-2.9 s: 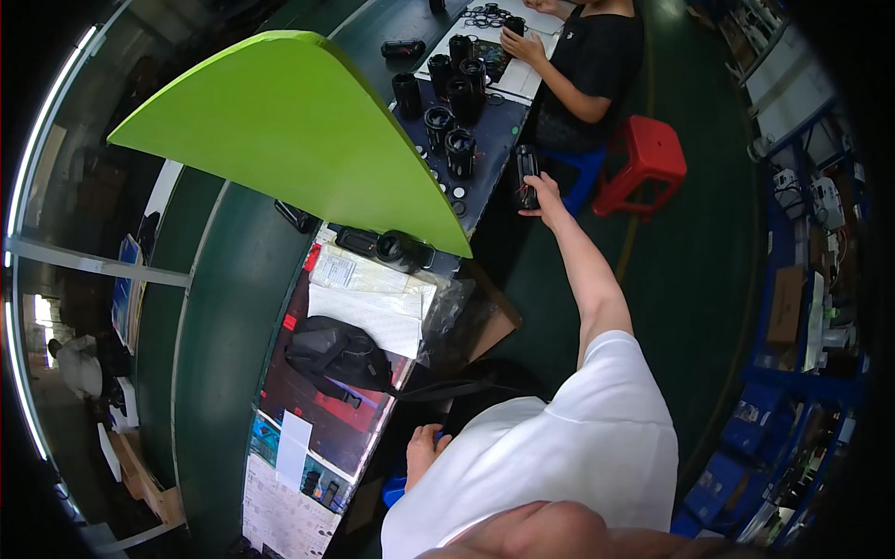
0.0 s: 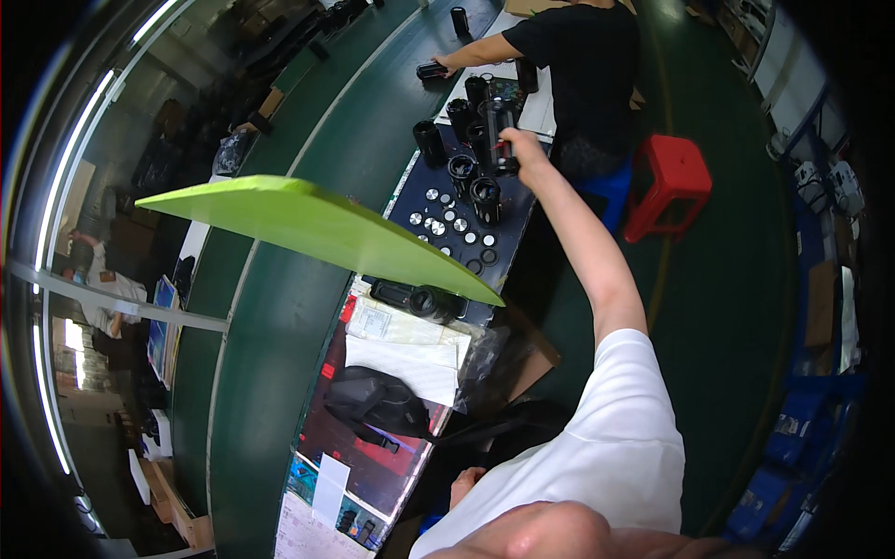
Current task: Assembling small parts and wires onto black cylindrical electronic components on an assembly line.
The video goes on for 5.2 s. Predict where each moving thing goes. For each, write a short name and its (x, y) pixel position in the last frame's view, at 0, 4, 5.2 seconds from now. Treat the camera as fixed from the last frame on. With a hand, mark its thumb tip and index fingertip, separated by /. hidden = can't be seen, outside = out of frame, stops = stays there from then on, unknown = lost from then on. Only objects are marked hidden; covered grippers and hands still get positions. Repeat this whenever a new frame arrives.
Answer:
right hand: (503, 137)/(501, 142) (558, 197)/(565, 200) (381, 489)/(366, 490)

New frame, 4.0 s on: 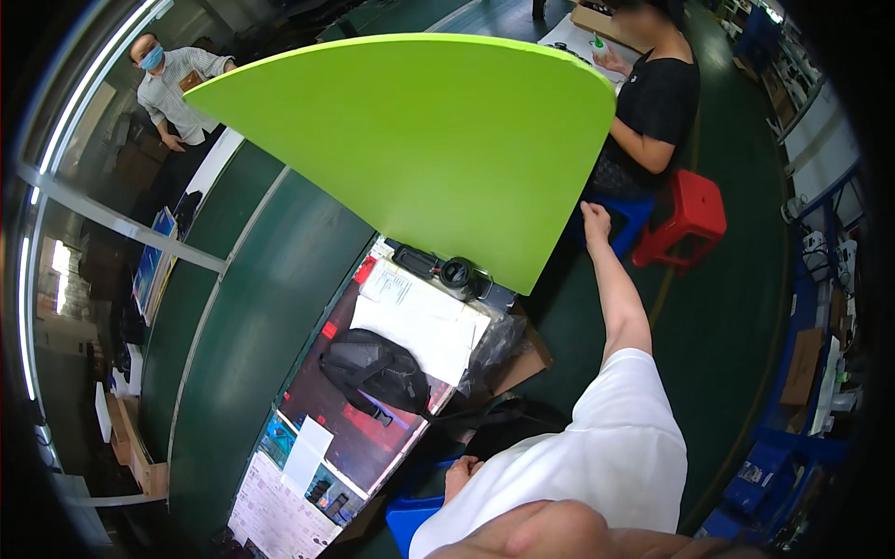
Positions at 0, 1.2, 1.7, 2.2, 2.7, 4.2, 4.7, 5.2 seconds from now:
blue plastic stool: (414, 520) (414, 520) (410, 538) hidden hidden (439, 544) (419, 544) (397, 544)
left hand: (482, 464)/(475, 460) (422, 491)/(424, 493) (398, 499)/(402, 502) (323, 449)/(318, 453) (308, 421)/(300, 423) (422, 521)/(421, 526) (370, 518)/(367, 514) (388, 533)/(390, 531)
right hand: (581, 202)/(586, 206) (357, 466)/(341, 465) (359, 465)/(344, 464) (351, 472)/(339, 469) (374, 485)/(368, 480) (370, 484)/(357, 486) (382, 482)/(373, 483) (371, 470)/(359, 473)

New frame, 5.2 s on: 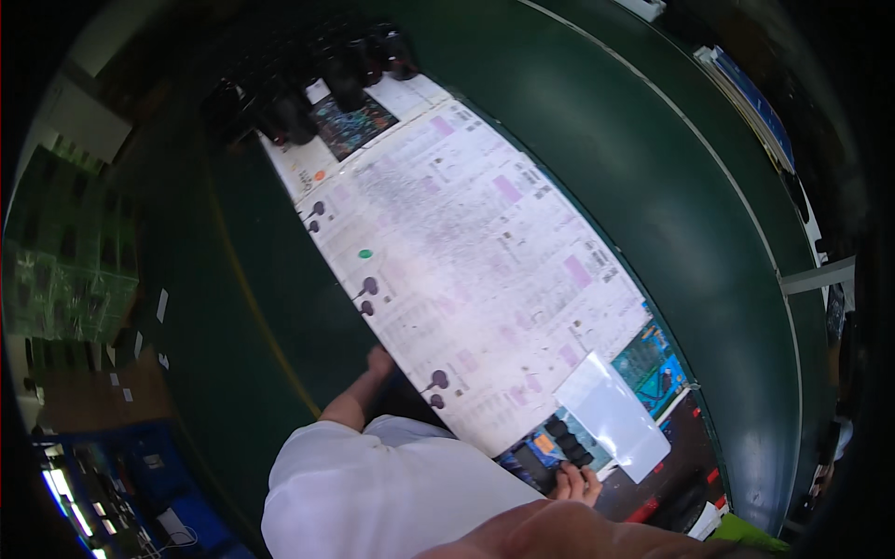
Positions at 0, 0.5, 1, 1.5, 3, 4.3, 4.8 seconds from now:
black cylindrical housing with red wires: (291, 117) (339, 117) (401, 150) (574, 362) (559, 458) stops
white adhesive backing sheet: (613, 415) (613, 415) (613, 415) (613, 415) (624, 426) (621, 440) (621, 440)
thin white adhesive strip: hidden hidden hidden hidden hidden (630, 415) (584, 451)
blue plastic stool: (392, 404) (407, 390) hidden hidden hidden hidden hidden
left hand: (392, 342)/(392, 339) (309, 125)/(311, 104) (379, 160)/(383, 145) (591, 345)/(580, 339) (591, 381)/(600, 350) (608, 409)/(599, 392) (567, 438)/(562, 428)
right hand: (558, 485)/(562, 474) (561, 500)/(570, 478) (555, 493)/(565, 477) (533, 496)/(543, 482) (612, 388)/(623, 370) (641, 440)/(644, 431) (598, 468)/(597, 465)

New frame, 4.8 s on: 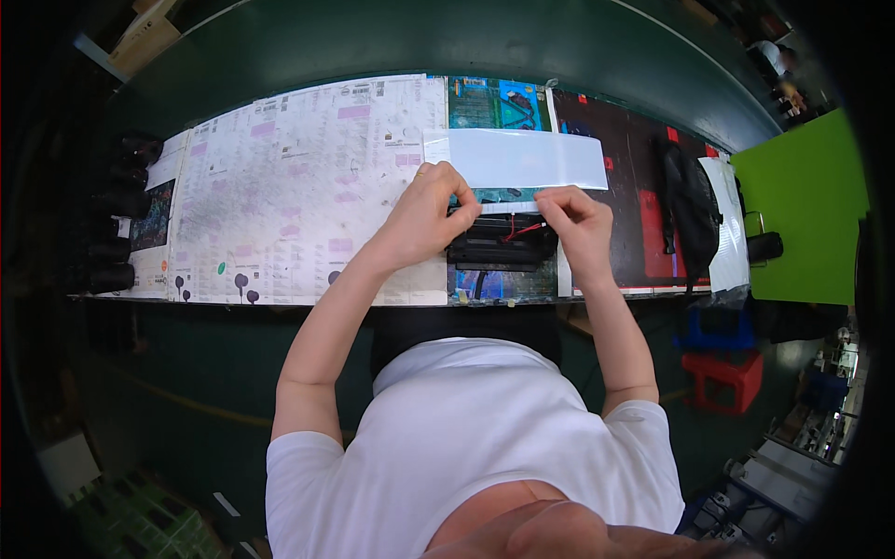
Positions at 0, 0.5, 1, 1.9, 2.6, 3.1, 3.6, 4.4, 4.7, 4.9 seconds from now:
black cylindrical housing with red wires: (502, 238) (502, 238) (504, 237) (504, 233) (504, 233) (504, 233) (504, 233) (468, 176) (496, 43) (513, 41)
thin white adhesive strip: (508, 207) (506, 226) (505, 223) (504, 218) (508, 250) (505, 244) (497, 244) hidden hidden hidden
left hand: (475, 212)/(464, 212) (472, 233)/(465, 227) (470, 231)/(465, 204) (474, 224)/(464, 218) (476, 254)/(464, 252) (475, 247)/(466, 248) (494, 263)/(496, 248) (315, 226)/(292, 210) (121, 267)/(102, 268) (109, 279)/(98, 272)
right hand: (541, 206)/(537, 205) (540, 232)/(545, 228) (546, 228)/(561, 219) (538, 220)/(541, 204) (538, 241)/(547, 233) (539, 245)/(542, 238) (514, 260)/(515, 247) (564, 194)/(581, 165) (557, 63)/(565, 50) (553, 86)/(553, 68)

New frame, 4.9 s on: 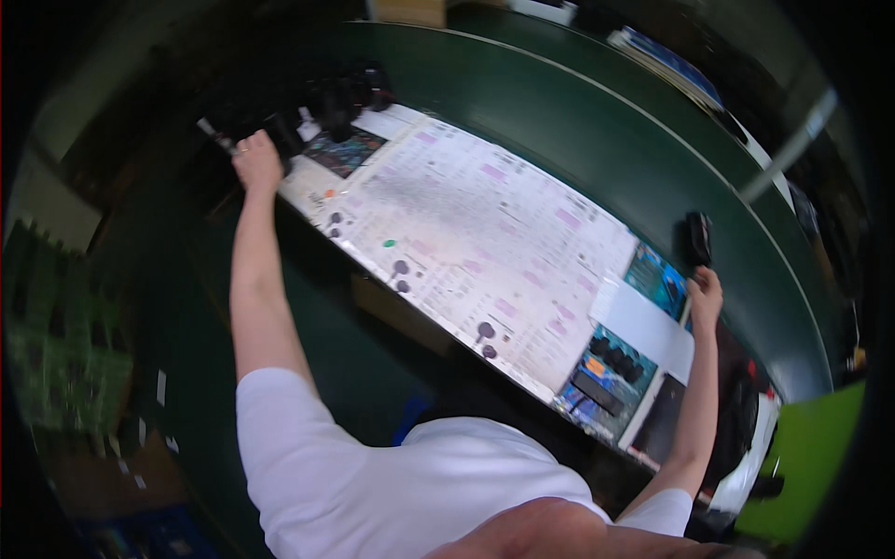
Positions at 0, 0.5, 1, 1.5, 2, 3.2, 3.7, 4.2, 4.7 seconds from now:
black cylindrical housing with red wires: (281, 136) (526, 264) (611, 376) (608, 374) (608, 374) (608, 374) (608, 374) (610, 376) (597, 368)
white adhesive backing sheet: (645, 327) (645, 327) (645, 327) (645, 327) (648, 329) (677, 321) stops
left hand: (264, 152)/(261, 138) (501, 247)/(486, 211) (603, 343)/(588, 334) (597, 308)/(603, 267) (596, 295)/(604, 278) (602, 354)/(597, 348) (594, 354)/(596, 352) (597, 349)/(596, 341) (581, 384)/(603, 338)
right hand: (692, 283)/(699, 268) (636, 360)/(654, 330) (614, 406)/(638, 365) (612, 292)/(616, 278) (616, 286)/(618, 284) (640, 382)/(642, 380) (636, 385)/(642, 384) (646, 380)/(661, 371) (603, 352)/(604, 320)

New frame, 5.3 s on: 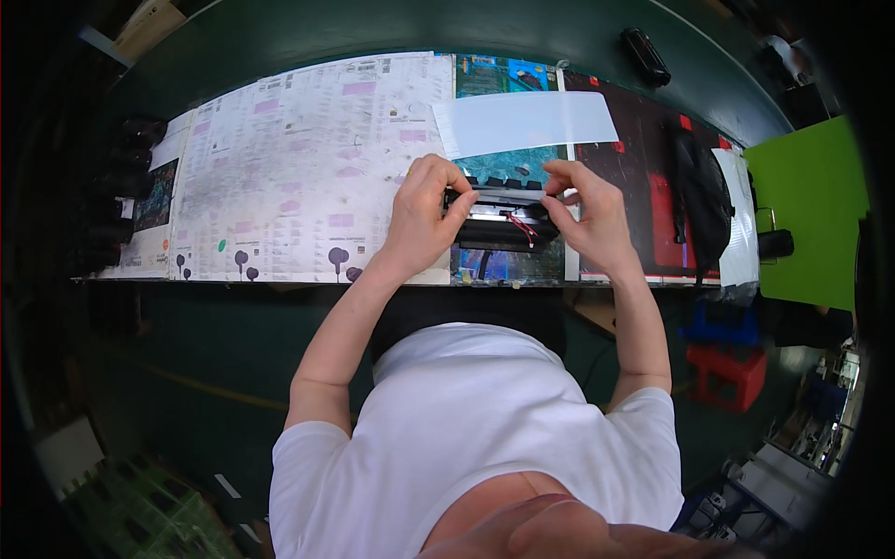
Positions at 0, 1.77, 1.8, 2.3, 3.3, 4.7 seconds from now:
thin white adhesive strip: hidden (511, 141) (511, 142) (510, 248) (509, 218) (506, 196)
left hand: (470, 197)/(461, 193) (488, 168)/(471, 170) (485, 165)/(472, 170) (476, 250)/(463, 254) (479, 217)/(463, 214) (494, 241)/(466, 176)
right hand: (549, 198)/(548, 170) (550, 134)/(551, 135) (550, 137)/(551, 138) (542, 252)/(548, 258) (541, 225)/(546, 233) (548, 207)/(555, 194)

